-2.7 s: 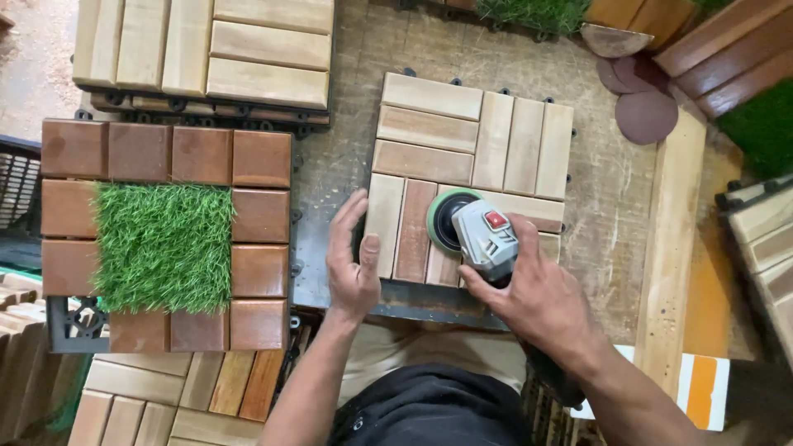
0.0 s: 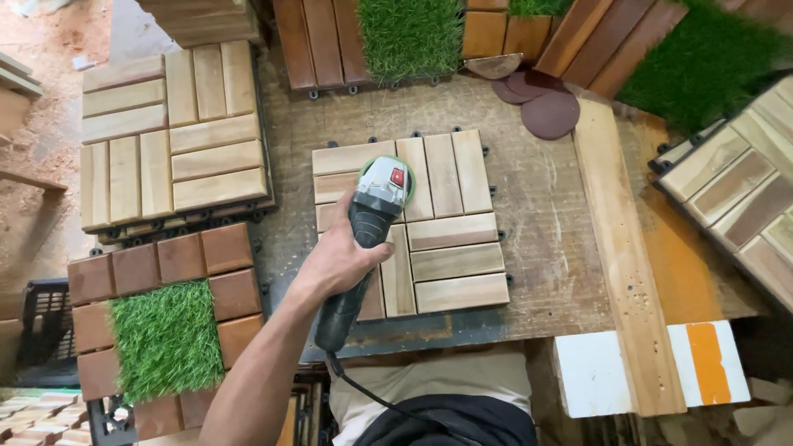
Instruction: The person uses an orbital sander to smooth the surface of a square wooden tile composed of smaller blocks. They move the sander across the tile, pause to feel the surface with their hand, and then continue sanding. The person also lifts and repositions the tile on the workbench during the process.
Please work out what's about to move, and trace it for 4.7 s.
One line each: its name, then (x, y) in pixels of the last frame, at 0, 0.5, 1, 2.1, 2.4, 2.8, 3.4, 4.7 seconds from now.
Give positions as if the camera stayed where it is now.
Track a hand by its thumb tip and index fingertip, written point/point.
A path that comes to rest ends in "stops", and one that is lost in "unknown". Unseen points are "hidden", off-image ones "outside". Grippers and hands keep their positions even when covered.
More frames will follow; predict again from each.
corded sander with green pad: (365, 242) (360, 241) (315, 248) (435, 207) (371, 208) (301, 237) (363, 246) (348, 331)
left hand: (398, 254)/(357, 193) (394, 255)/(352, 192) (339, 251)/(302, 188) (454, 208)/(426, 147) (393, 210)/(359, 153) (333, 239)/(285, 188) (398, 255)/(355, 198) (380, 325)/(330, 277)

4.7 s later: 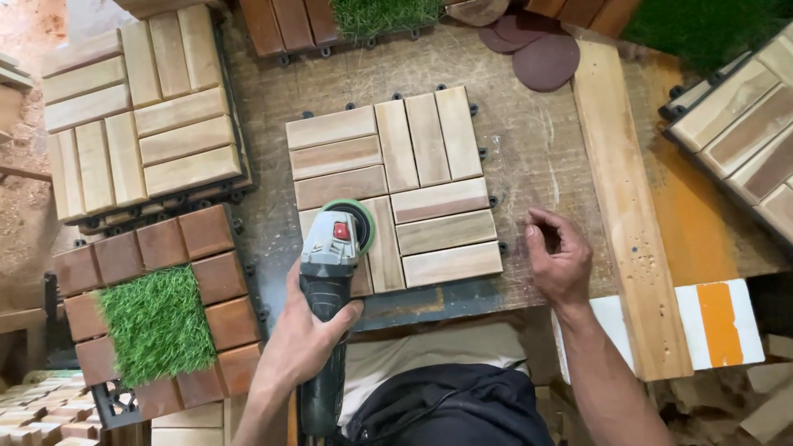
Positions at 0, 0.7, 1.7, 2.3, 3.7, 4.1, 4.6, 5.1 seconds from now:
corded sander with green pad: (327, 310) (412, 259) (389, 289) (414, 323) (354, 331) (326, 303) (433, 250) (419, 207)
left hand: (358, 303)/(308, 254) (446, 260)/(397, 201) (421, 285)/(372, 229) (441, 328)/(402, 255) (381, 328)/(331, 271) (352, 291)/(300, 252) (449, 255)/(424, 219) (465, 288)/(427, 236)
right hand: (532, 228)/(532, 211) (522, 206)/(517, 189) (490, 196)/(478, 173) (490, 197)/(480, 172) (442, 163)/(434, 124) (435, 166)/(436, 129) (406, 222)/(463, 165) (376, 170)/(412, 109)

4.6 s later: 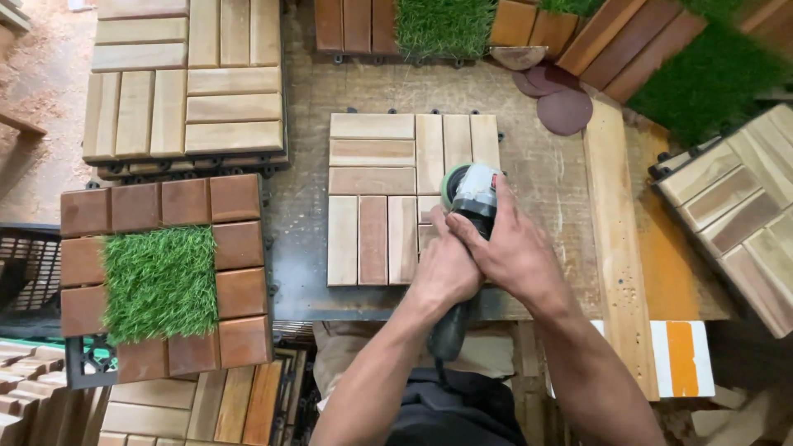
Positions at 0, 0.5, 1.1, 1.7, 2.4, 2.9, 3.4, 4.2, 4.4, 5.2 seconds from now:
corded sander with green pad: (463, 248) (456, 208) (473, 178) (391, 170) (365, 234) (387, 280) (384, 269) (432, 305) (437, 290) (532, 303)
left hand: (480, 253)/(454, 221) (498, 281)/(455, 236) (338, 278)/(304, 249) (359, 297)/(324, 257) (291, 298)/(269, 277) (283, 295)/(267, 276) (280, 296)/(269, 278) (305, 255)/(305, 234) (326, 244)/(319, 218) (385, 299)/(337, 223)
right hand: (451, 215)/(500, 178) (421, 169)/(460, 123) (423, 128)/(453, 85) (332, 133)/(345, 86) (309, 223)/(311, 171) (350, 293)/(337, 238) (345, 273)/(329, 221) (391, 315)/(375, 259) (397, 290)/(386, 236) (493, 291)/(503, 240)

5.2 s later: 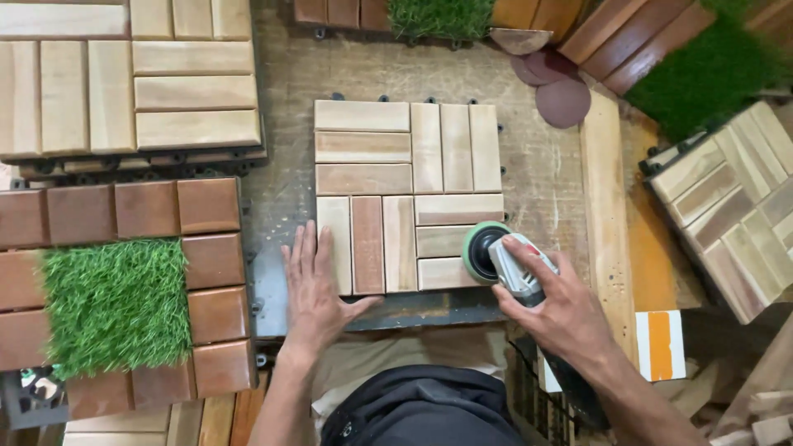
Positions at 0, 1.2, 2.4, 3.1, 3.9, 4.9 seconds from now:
corded sander with green pad: (539, 310) (512, 161) (418, 162) (528, 210) (500, 261) (501, 310)
left hand: (380, 303)/(326, 226) (404, 226)/(356, 172) (345, 214)/(302, 167) (379, 210)/(343, 171) (341, 208)/(321, 166) (342, 205)/(321, 166)
right hand: (497, 296)/(508, 243) (469, 101)/(492, 56) (359, 113)/(369, 60) (482, 154)/(504, 110) (455, 226)/(462, 173) (457, 300)/(463, 244)

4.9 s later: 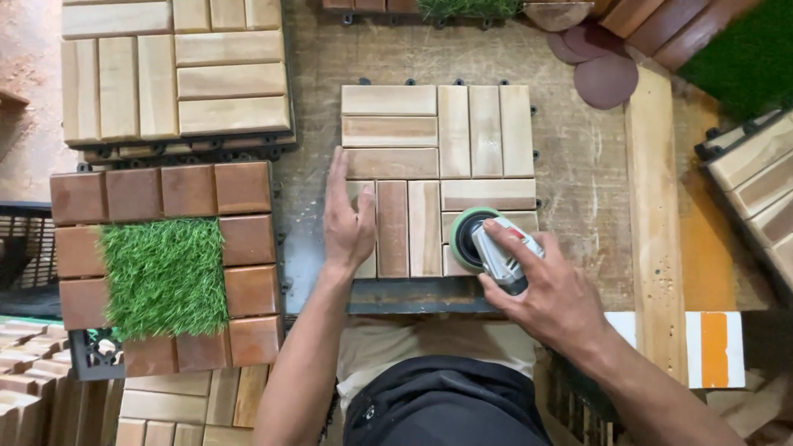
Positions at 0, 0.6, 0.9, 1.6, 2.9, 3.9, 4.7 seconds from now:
corded sander with green pad: (527, 297) (493, 290) (500, 273) (505, 226) (626, 246) (596, 198) (602, 187)
left hand: (367, 188)/(347, 150) (360, 189)/(349, 150) (366, 190)/(350, 151) (362, 188)/(350, 152) (375, 197)/(368, 169) (384, 208)/(367, 175) (387, 206)/(369, 173)
right hand: (481, 286)/(488, 228) (445, 283)/(443, 219) (449, 258)/(453, 198) (452, 194)/(465, 139) (644, 227)/(651, 173) (627, 179)/(566, 176) (576, 245)/(606, 219)

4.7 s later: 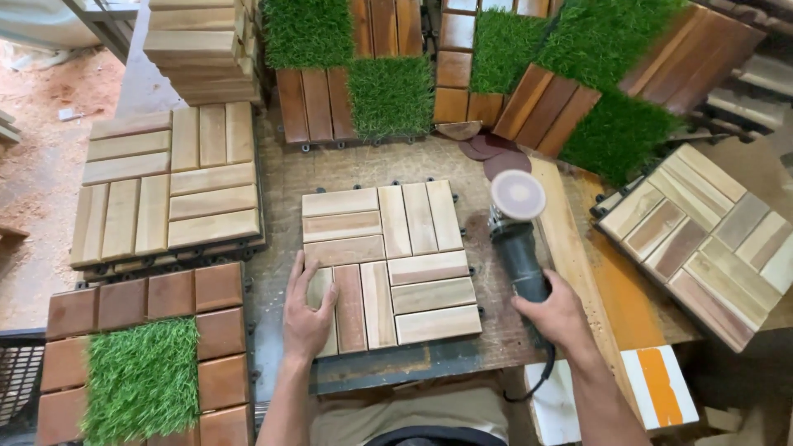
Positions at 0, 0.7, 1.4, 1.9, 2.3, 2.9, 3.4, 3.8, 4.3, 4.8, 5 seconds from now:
square pale wooden slat tile: (387, 260) (387, 260) (387, 260) (387, 260) (387, 260) (387, 260) (387, 260) (388, 260) (379, 306) (397, 312) (395, 321)
left hand: (337, 287)/(321, 262) (338, 306)/(318, 275) (335, 302)/(298, 271) (335, 302)/(308, 272) (314, 298)/(296, 267) (342, 307)/(311, 269) (348, 313)/(305, 280) (350, 345)/(295, 325) (318, 384)/(315, 367) (347, 405)/(350, 393) (261, 369)/(296, 342)
right hand: (508, 302)/(531, 277) (368, 291)/(387, 241) (297, 245)/(305, 199) (406, 237)/(433, 204) (330, 326)/(357, 274) (391, 346)/(399, 297) (377, 361)/(370, 313) (446, 341)/(477, 300) (473, 346)/(462, 323) (442, 375)/(440, 340) (471, 345)/(451, 326)

